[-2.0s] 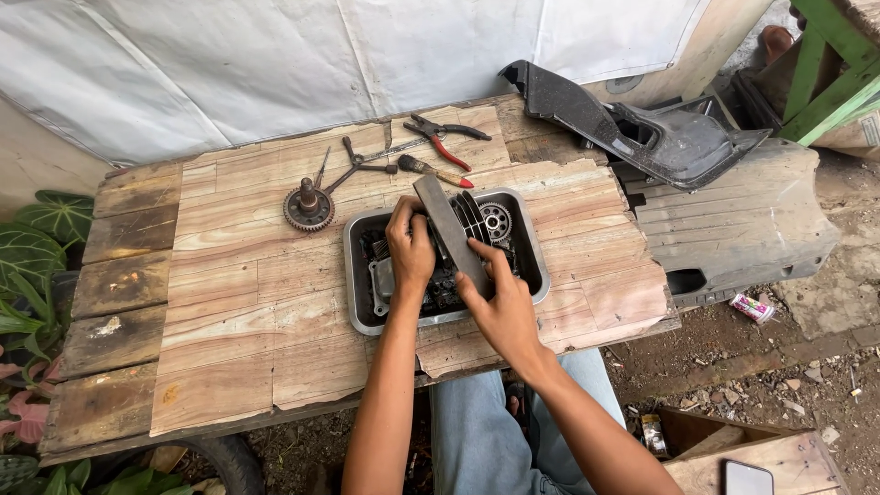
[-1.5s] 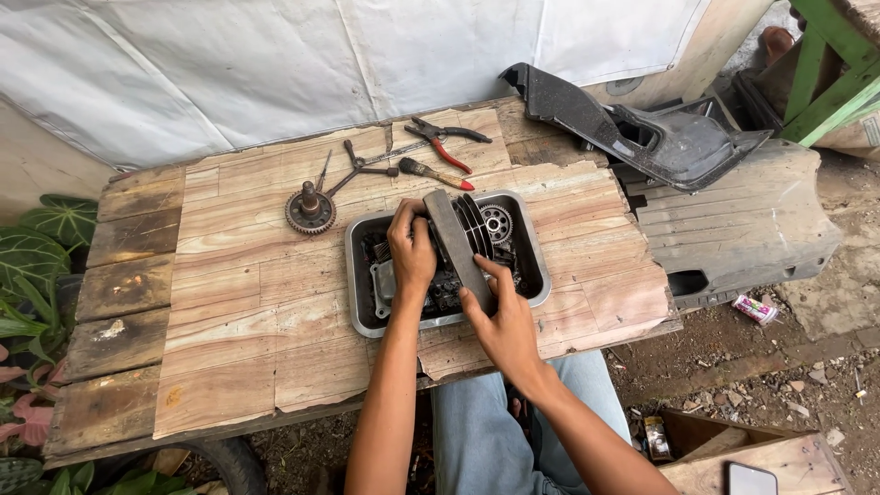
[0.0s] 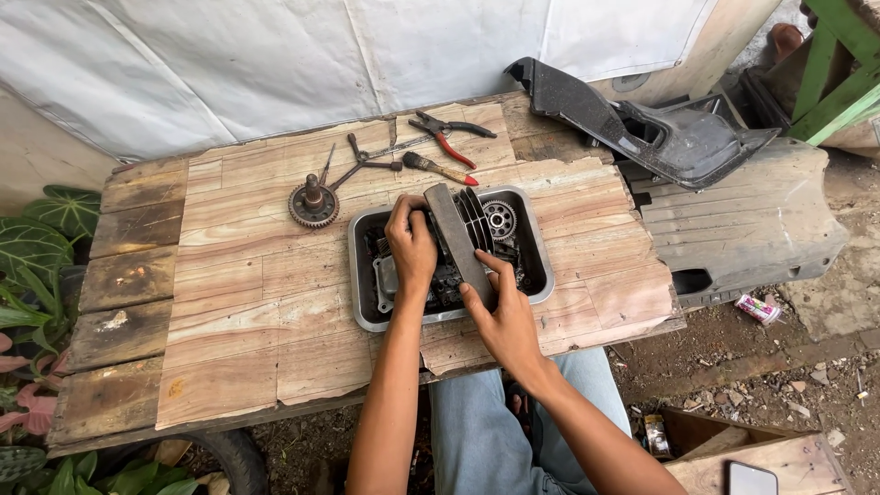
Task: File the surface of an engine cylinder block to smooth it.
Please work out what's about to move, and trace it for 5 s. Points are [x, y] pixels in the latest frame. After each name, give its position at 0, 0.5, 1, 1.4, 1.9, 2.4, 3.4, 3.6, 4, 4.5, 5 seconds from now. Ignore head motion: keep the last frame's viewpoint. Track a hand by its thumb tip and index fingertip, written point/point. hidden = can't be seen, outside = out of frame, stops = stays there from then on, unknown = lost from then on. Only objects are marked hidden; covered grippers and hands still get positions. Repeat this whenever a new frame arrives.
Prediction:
flat gray metal file: [459, 245] [462, 249] [481, 224] [471, 209] [472, 209] [468, 196] [477, 217] [465, 196] [467, 199] [469, 200] [474, 203]
left hand: [418, 212]/[432, 210] [417, 211]/[431, 212] [413, 211]/[431, 212] [411, 209]/[427, 210] [414, 211]/[428, 214] [413, 210]/[428, 214] [414, 210]/[429, 213] [411, 210]/[427, 211] [439, 217]/[435, 200] [474, 265]/[433, 205] [479, 272]/[439, 210]
right hand: [462, 288]/[475, 251] [466, 290]/[478, 254] [477, 270]/[491, 232] [473, 257]/[486, 219] [476, 256]/[487, 217] [468, 243]/[482, 206] [478, 259]/[489, 221] [469, 241]/[481, 200] [471, 241]/[481, 202] [478, 239]/[478, 200] [485, 239]/[483, 203]

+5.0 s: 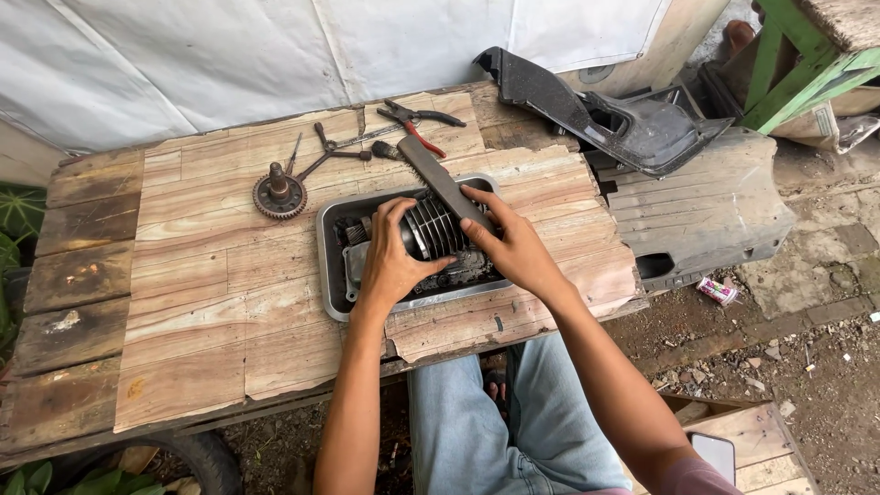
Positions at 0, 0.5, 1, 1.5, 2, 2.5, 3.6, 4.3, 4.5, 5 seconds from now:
flat gray metal file: [448, 190] [451, 203] [460, 215] [439, 216] [437, 208] [439, 225] [425, 190] [437, 211] [425, 192] [442, 216]
right hand: [459, 225]/[457, 190] [460, 248]/[467, 207] [463, 253]/[473, 217] [449, 264]/[456, 221] [446, 250]/[452, 211] [449, 271]/[455, 230] [435, 233]/[440, 196] [447, 252]/[452, 213] [433, 234]/[439, 196] [451, 258]/[455, 217]

